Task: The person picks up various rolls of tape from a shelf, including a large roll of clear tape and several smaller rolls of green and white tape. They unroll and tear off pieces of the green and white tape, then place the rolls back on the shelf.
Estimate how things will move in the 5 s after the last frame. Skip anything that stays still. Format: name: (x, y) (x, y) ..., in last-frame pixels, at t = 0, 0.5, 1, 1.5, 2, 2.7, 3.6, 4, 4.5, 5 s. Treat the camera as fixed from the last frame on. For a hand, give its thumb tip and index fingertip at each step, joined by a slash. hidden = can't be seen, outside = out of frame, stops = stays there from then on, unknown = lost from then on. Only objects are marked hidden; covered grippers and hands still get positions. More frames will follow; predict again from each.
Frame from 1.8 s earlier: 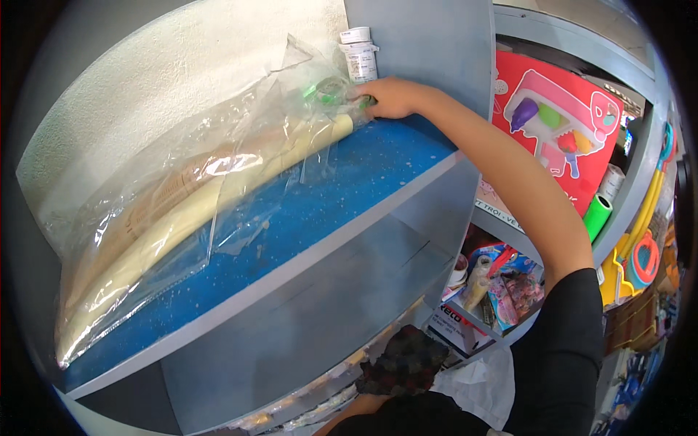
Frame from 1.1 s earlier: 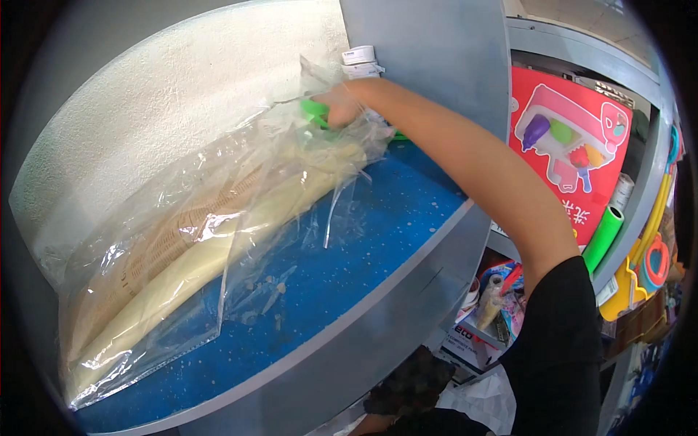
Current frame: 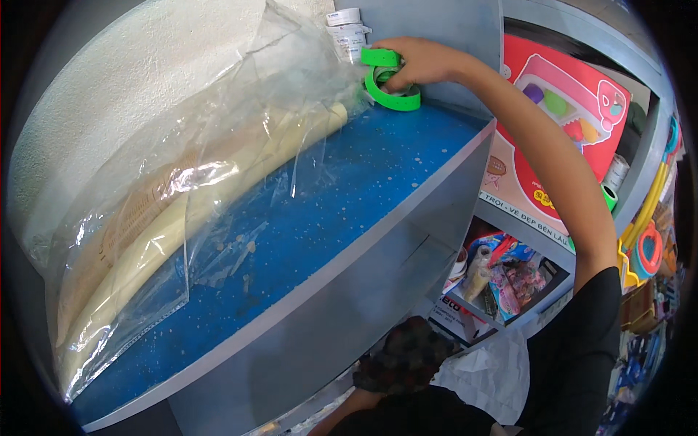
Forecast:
dark patterned cloth: (404, 358) (262, 323) (272, 323) stops
green label tape roll: (381, 59) (380, 66) (409, 75) (583, 195) (554, 379) (396, 312) (199, 366) (216, 372) (273, 379) (496, 364)
green and white label tape roll: (386, 86) (386, 90) (421, 95) (621, 175) (572, 376) (495, 292) (376, 244) (372, 252) stops
left hand: (364, 336)/(371, 328) (289, 296)/(294, 283) (381, 316)/(396, 309) (438, 330)/(446, 318) (552, 379)/(566, 366) (384, 311)/(375, 302) (199, 368)/(189, 360) (213, 365)/(199, 357) (279, 364)/(255, 348) (505, 358)/(508, 344)
right hand: (393, 90)/(371, 60) (387, 87)/(368, 51) (399, 67)/(388, 34) (598, 199)/(592, 162) (561, 387)/(579, 361) (482, 318)/(501, 283) (389, 252)/(375, 234) (372, 277)/(361, 254) (412, 355)/(402, 349) (501, 395)/(526, 362)

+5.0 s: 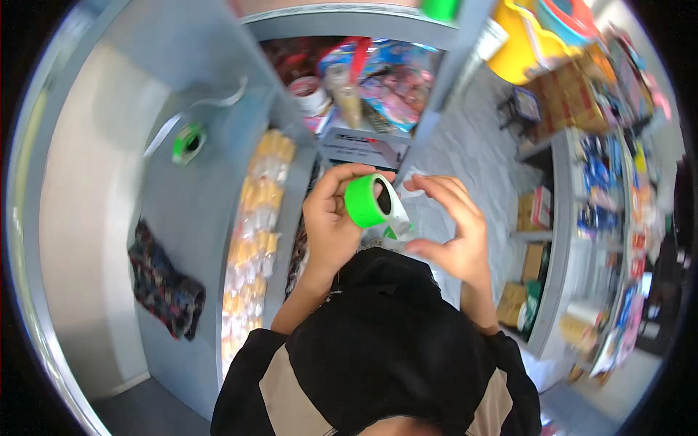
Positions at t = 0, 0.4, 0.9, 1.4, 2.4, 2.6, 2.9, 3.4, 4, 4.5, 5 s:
green label tape roll: (369, 201) (489, 220) (510, 243) (521, 255) (541, 259) (542, 262) (540, 265) (534, 279) (522, 285) (523, 281) (521, 300)
left hand: (375, 188)/(372, 166) (473, 209)/(489, 196) (494, 252)/(511, 220) (498, 226)/(485, 226) (525, 232)/(519, 238) (528, 241)/(524, 246) (533, 248)/(528, 252) (532, 266)/(531, 275) (517, 287)/(515, 279) (517, 284)/(519, 273) (512, 296)/(526, 286)
right hand: (403, 241)/(417, 185) (476, 238)/(499, 221) (510, 257)/(522, 238) (516, 268)/(529, 250) (531, 270)/(549, 253) (531, 274)/(551, 257) (533, 281)/(550, 265) (527, 289)/(542, 264) (516, 298)/(535, 287) (518, 294)/(538, 284) (516, 312)/(537, 299)

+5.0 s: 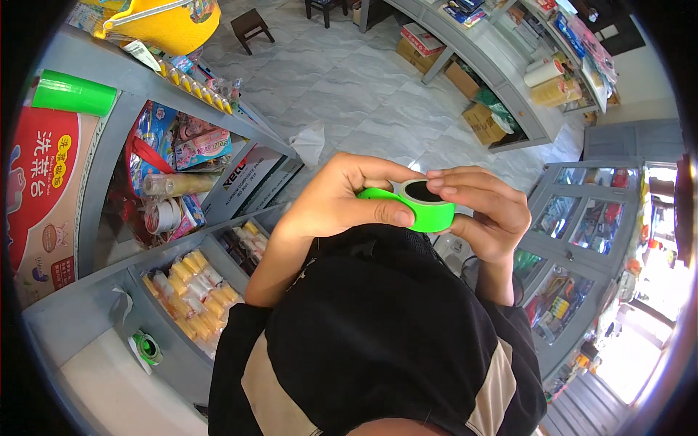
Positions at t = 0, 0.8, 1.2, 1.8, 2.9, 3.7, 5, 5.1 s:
green label tape roll: (426, 205) (413, 182) (414, 187) (412, 190) (432, 198) (429, 193) (424, 196) (414, 182)
left hand: (410, 214)/(423, 178) (408, 188)/(405, 169) (406, 198)/(412, 171) (399, 203)/(405, 171) (430, 207)/(427, 182) (422, 202)/(419, 186) (412, 199)/(412, 191) (413, 189)/(407, 184)
right hand: (434, 224)/(442, 189) (414, 204)/(425, 172) (415, 209)/(424, 173) (410, 204)/(413, 174) (430, 216)/(439, 186) (424, 218)/(433, 188) (423, 214)/(429, 183) (420, 200)/(422, 172)

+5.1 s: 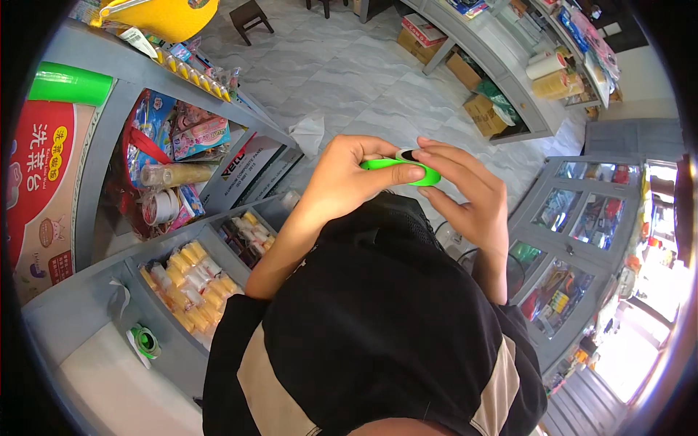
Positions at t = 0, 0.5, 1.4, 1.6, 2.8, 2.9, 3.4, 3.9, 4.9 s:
green label tape roll: (418, 168) (425, 184) (449, 170) (448, 172) (433, 171) (435, 179) (435, 189) (433, 181) (439, 189)
left hand: (417, 175)/(410, 170) (403, 185)/(410, 177) (401, 153)/(398, 158) (397, 157)/(395, 160) (425, 174)/(425, 165) (424, 181)/(426, 171) (418, 191)/(421, 177) (427, 182)/(426, 165) (421, 193)/(424, 183)
right hand: (424, 186)/(426, 157) (425, 195)/(428, 166) (447, 185)/(454, 148) (444, 184)/(453, 151) (437, 187)/(443, 157) (437, 196)/(443, 166) (434, 207)/(442, 177) (435, 191)/(440, 165) (438, 206)/(442, 171)

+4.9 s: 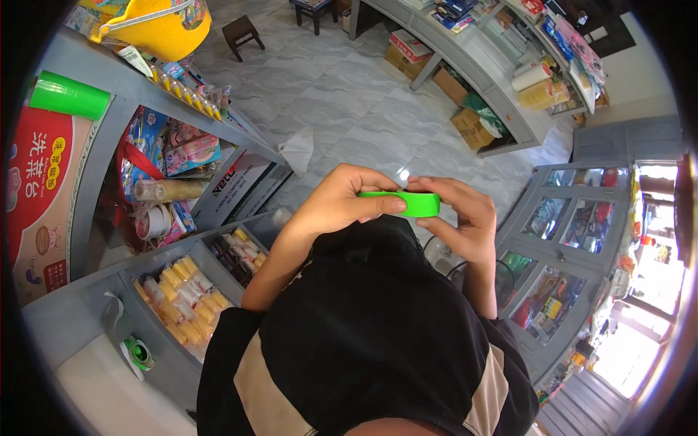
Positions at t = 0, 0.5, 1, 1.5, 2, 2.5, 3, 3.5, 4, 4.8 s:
green label tape roll: (419, 204) (421, 230) (408, 212) (418, 215) (422, 224) (429, 221) (436, 200) (439, 206) (445, 202) (427, 190)
left hand: (401, 208)/(405, 199) (400, 223)/(413, 205) (401, 210)/(401, 198) (404, 210)/(410, 199) (400, 228)/(407, 200) (408, 219)/(416, 195) (423, 190)/(425, 200) (410, 202)/(409, 195) (417, 197)/(411, 195) (417, 187)/(411, 194)
right hand: (418, 220)/(420, 187) (417, 247)/(421, 216) (407, 230)/(412, 202) (419, 230)/(421, 201) (422, 237)/(423, 211) (425, 234)/(430, 203) (434, 215)/(443, 178) (432, 222)/(440, 185) (456, 223)/(453, 184) (414, 207)/(428, 168)

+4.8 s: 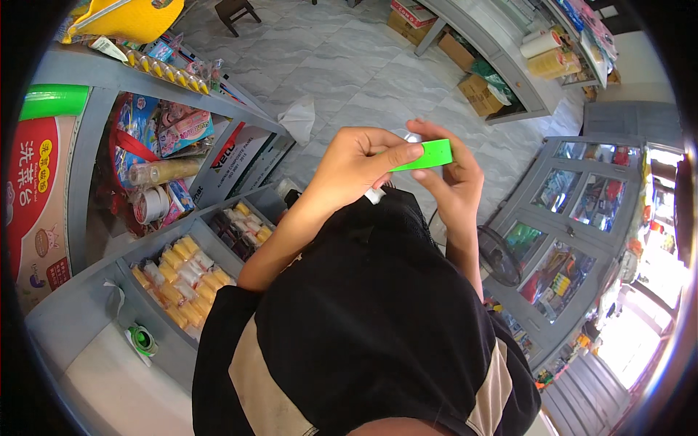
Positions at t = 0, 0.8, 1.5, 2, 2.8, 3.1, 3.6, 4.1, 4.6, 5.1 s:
green label tape roll: (429, 154) (440, 171) (455, 169) (455, 153) (446, 127) (438, 126) (435, 133) (433, 133) (451, 126) (449, 132)
small green sticker: hidden hidden hidden hidden hidden hidden hidden (421, 146) (414, 142) (373, 121)
left hand: (417, 149)/(411, 158) (404, 161)/(405, 152) (423, 158)/(422, 151) (422, 150)/(427, 136) (429, 147)/(426, 115) (424, 145)/(421, 118) (407, 137)/(410, 125) (406, 140)/(407, 137) (398, 143)/(395, 131) (363, 125)/(358, 114)
right hand: (415, 172)/(429, 128) (441, 188)/(451, 152) (463, 195)/(467, 153) (477, 170)/(444, 130) (459, 142)/(413, 124) (453, 142)/(405, 126) (446, 143)/(422, 130) (446, 147)/(416, 131) (464, 142)/(433, 124) (464, 147)/(436, 130)

